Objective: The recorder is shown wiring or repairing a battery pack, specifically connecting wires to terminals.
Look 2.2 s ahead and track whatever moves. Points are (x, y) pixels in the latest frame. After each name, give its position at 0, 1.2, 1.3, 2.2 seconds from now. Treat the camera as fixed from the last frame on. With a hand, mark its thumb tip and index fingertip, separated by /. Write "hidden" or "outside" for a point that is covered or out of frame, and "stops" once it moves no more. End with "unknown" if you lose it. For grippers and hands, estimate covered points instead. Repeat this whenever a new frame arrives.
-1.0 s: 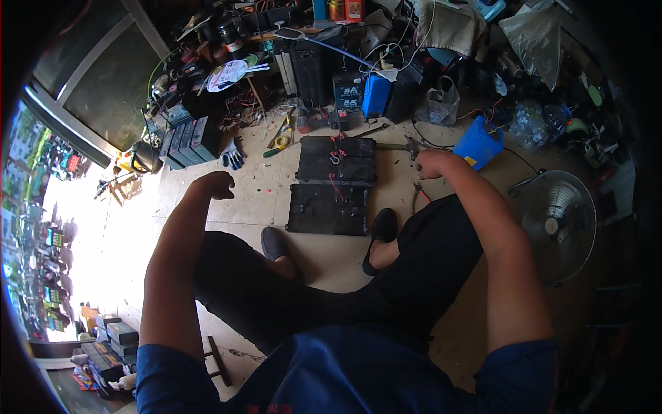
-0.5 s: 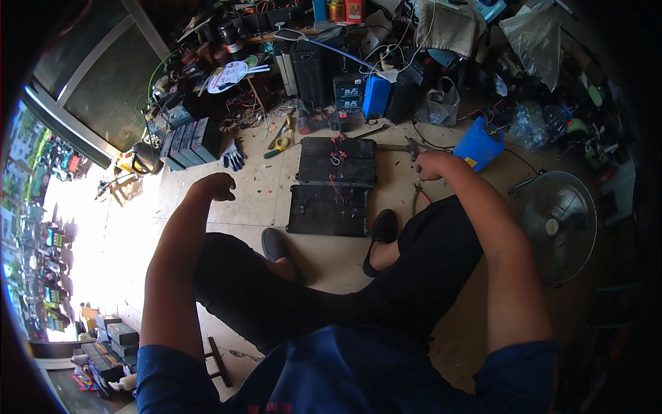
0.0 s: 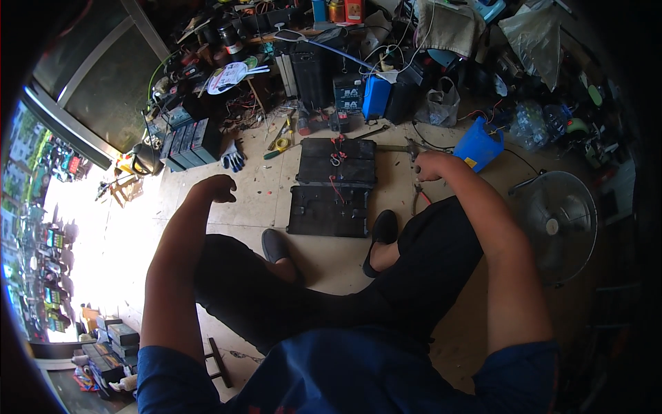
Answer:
left hand: (233, 204)/(233, 190) (273, 219)/(274, 212) (277, 217)/(277, 212) (342, 171)/(341, 168)
right hand: (420, 181)/(422, 175) (431, 235)/(448, 231) (424, 243)/(441, 238) (412, 216)/(427, 204)

